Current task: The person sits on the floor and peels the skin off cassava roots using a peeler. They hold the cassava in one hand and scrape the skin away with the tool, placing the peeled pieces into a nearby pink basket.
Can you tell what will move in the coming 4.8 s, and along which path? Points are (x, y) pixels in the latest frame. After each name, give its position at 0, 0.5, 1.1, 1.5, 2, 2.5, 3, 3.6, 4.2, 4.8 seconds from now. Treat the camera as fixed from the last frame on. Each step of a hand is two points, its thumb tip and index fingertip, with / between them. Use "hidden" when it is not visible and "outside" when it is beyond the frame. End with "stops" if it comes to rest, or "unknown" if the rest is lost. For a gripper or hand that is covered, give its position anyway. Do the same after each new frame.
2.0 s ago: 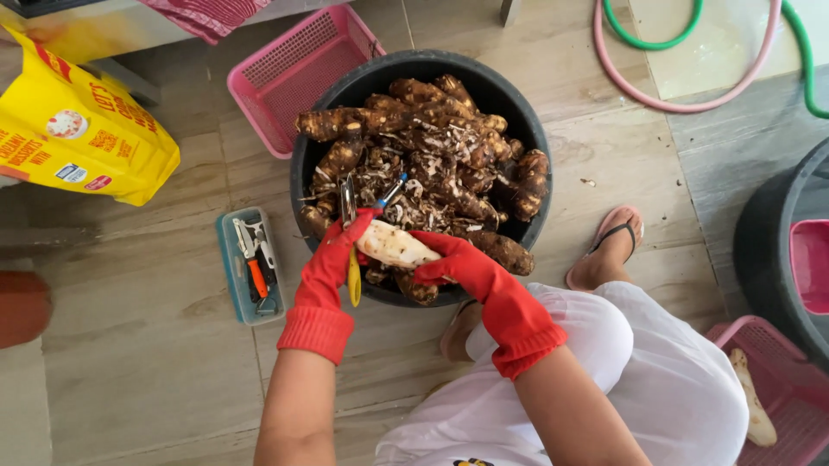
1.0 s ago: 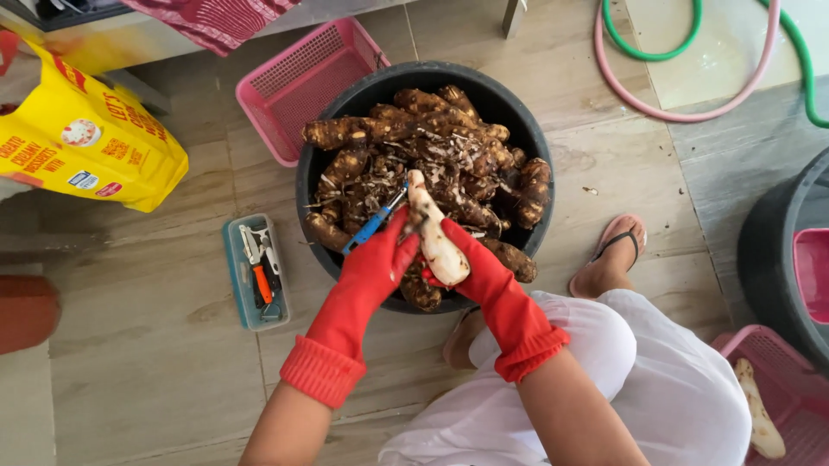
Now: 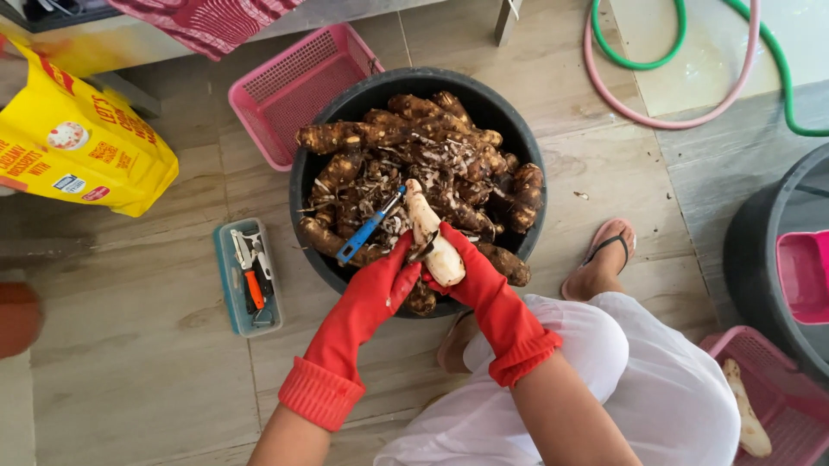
peeled white cassava root: (431, 236) (418, 248) (415, 252) (411, 247) (414, 245) (413, 244) (408, 243) (416, 252) stops
yellow-handled peeler: (421, 252) (391, 222) (385, 226) (391, 240) (396, 245) (398, 249) (393, 251) (356, 289) (351, 288) (353, 280)
left hand: (419, 272)/(416, 236) (403, 235)/(392, 210) (391, 234)/(381, 204) (407, 250)/(384, 215) (416, 246)/(396, 213) (417, 254)/(387, 228) (402, 257)/(376, 237) (369, 227)/(372, 215) (365, 224)/(372, 206) (346, 216)/(365, 203)
right hand: (451, 218)/(432, 257) (407, 268)/(416, 228) (405, 282)/(414, 232) (413, 289)/(422, 233) (417, 282)/(427, 230) (426, 278)/(433, 231) (423, 277)/(426, 226) (416, 265)/(423, 230) (430, 247)/(411, 240) (441, 237)/(408, 249)

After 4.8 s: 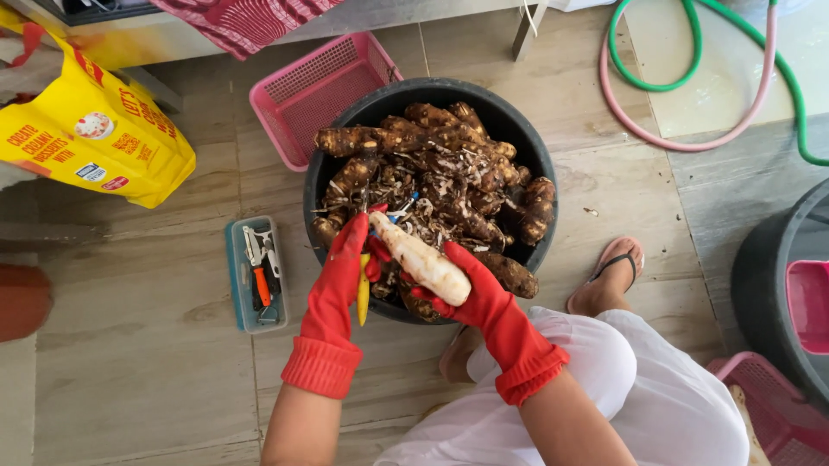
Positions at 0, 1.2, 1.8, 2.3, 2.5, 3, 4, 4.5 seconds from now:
peeled white cassava root: (421, 260) (422, 256) (433, 253) (441, 251) (440, 250) (437, 241) (440, 233) (442, 240)
yellow-handled peeler: (364, 282) (379, 279) (408, 234) (420, 220) (422, 217) (427, 258) stops
left hand: (362, 219)/(380, 207) (395, 215)/(383, 203) (417, 244)/(395, 213) (427, 231)/(416, 217) (418, 223)/(413, 214) (444, 274)/(430, 248) (441, 275)/(433, 249) (442, 277)/(433, 255)
right hand: (453, 244)/(419, 254) (430, 264)/(430, 236) (432, 268)/(437, 234) (436, 266)/(442, 231) (436, 264)/(442, 231) (440, 262)/(446, 227) (436, 268)/(448, 221) (439, 261)/(449, 228)

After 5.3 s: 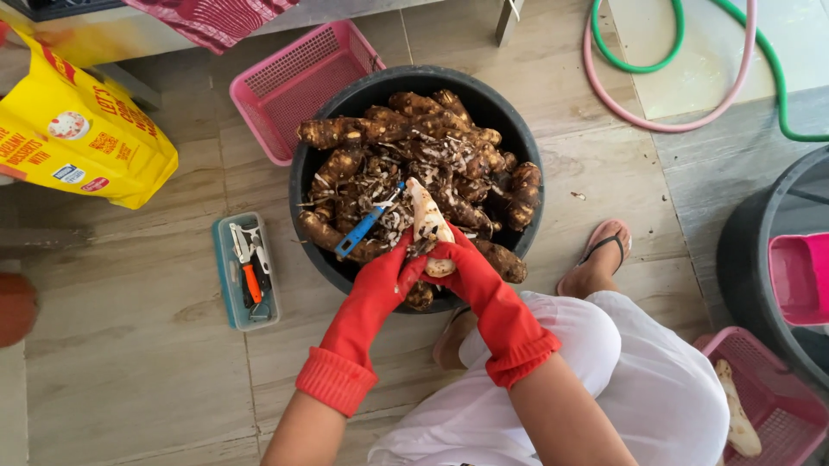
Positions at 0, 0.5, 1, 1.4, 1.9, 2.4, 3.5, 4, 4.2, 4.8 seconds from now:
peeled white cassava root: (430, 225) (432, 221) (424, 225) (419, 223) (419, 226) (442, 228) (712, 418) (722, 422) stops
yellow-handled peeler: (420, 246) (423, 241) (414, 237) (412, 241) (409, 232) (397, 278) (405, 282) (384, 298) (377, 300) (371, 250)
left hand: (425, 262)/(412, 230) (430, 256)/(418, 230) (418, 254)/(410, 229) (421, 255)/(409, 234) (415, 238)/(407, 224) (393, 232)/(380, 230) (397, 243)/(402, 245) (384, 250)/(384, 246) (374, 258)/(373, 246) (394, 260)/(377, 244)
right hand: (432, 249)/(435, 220) (432, 248)/(438, 214) (417, 259)/(431, 218) (427, 264)/(433, 213) (416, 266)/(429, 219) (440, 227)/(438, 232) (737, 420)/(744, 422) (533, 196)/(548, 169) (468, 256)/(496, 224) (494, 278)/(493, 243)

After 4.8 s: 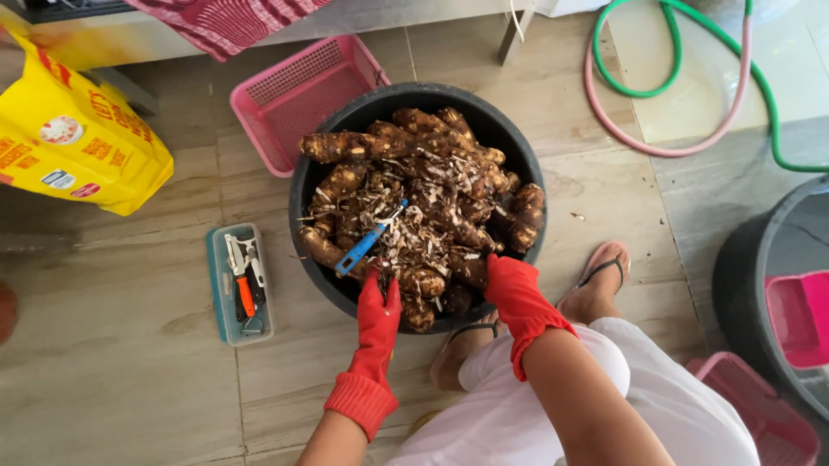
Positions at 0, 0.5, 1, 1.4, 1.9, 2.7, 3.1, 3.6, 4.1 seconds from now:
yellow-handled peeler: (386, 280) (392, 285) (403, 251) (404, 270) (405, 307) stops
blue-handled peeler: (368, 242) (368, 242) (368, 242) (386, 231) (378, 231) (393, 248) (417, 256) (362, 232) (416, 256)
brown cassava root: (469, 234) (469, 234) (465, 234) (454, 234) (453, 224) (416, 256) (410, 250) (413, 251) (407, 248)
left hand: (397, 278)/(380, 260) (396, 287)/(382, 260) (399, 283)/(386, 250) (380, 256)/(369, 232) (381, 253)/(370, 244) (396, 272)/(372, 257) (411, 280)/(397, 276) (356, 245)/(347, 251) (406, 284)/(394, 279)
right hand: (494, 293)/(493, 258) (471, 283)/(490, 264) (466, 255)/(484, 231) (457, 253)/(470, 231) (470, 221)/(469, 239) (434, 250)/(433, 271) stops

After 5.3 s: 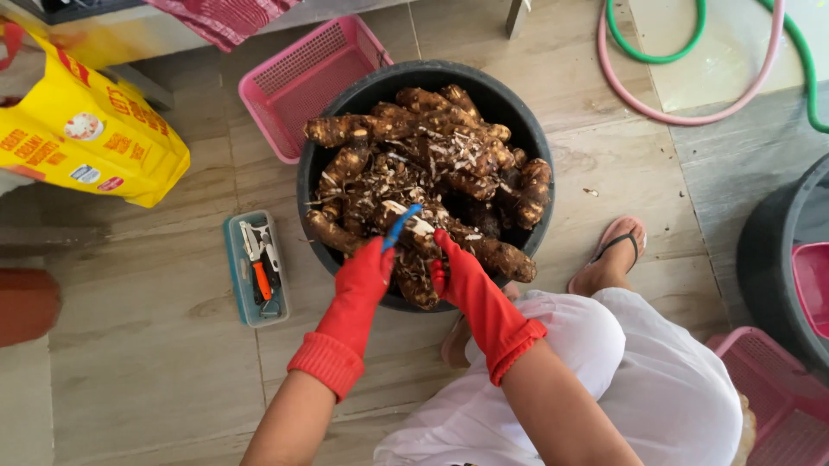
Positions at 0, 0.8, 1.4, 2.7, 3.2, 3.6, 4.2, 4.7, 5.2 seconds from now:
blue-handled peeler: (400, 225) (379, 213) (369, 211) (386, 214) (409, 225) (411, 235) (361, 204) (366, 209) (367, 220)
left hand: (391, 253)/(382, 242) (378, 241)/(369, 236) (367, 228)/(359, 230) (382, 238)/(373, 231) (397, 251)/(388, 239) (405, 259)/(394, 249) (361, 226)/(352, 221) (368, 229)/(359, 226) (369, 240)/(362, 240)
right hand: (436, 226)/(438, 255) (436, 230)/(442, 256) (440, 231)/(444, 256) (427, 250)/(439, 234) (429, 251)/(440, 234) (433, 247)/(448, 242) (432, 248)/(445, 241) (435, 247)/(449, 242) (442, 253)/(448, 240)

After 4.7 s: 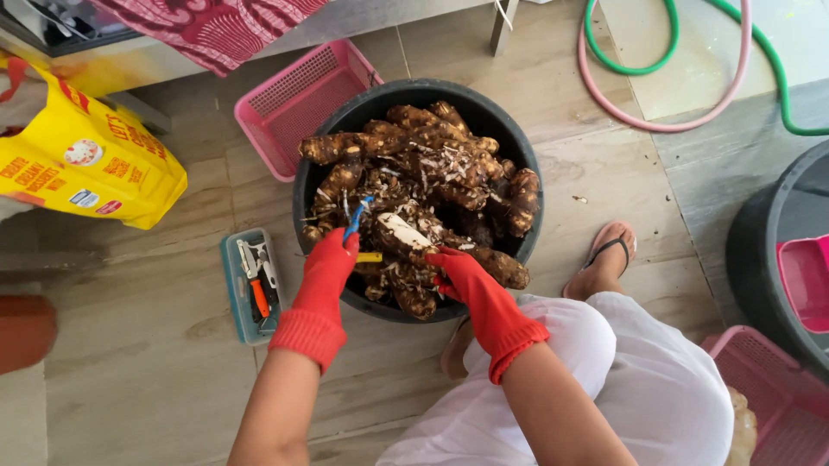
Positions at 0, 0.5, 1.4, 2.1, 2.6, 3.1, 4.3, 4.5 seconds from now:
blue-handled peeler: (356, 217) (358, 229) (384, 227) (352, 215) (379, 211) (372, 214) (364, 207) (398, 224)
left hand: (359, 237)/(350, 235) (360, 247)/(354, 249) (378, 254)/(373, 242) (352, 230)/(344, 224) (372, 229)/(366, 223) (369, 230)/(361, 226) (367, 223)/(357, 217) (387, 246)/(378, 233)

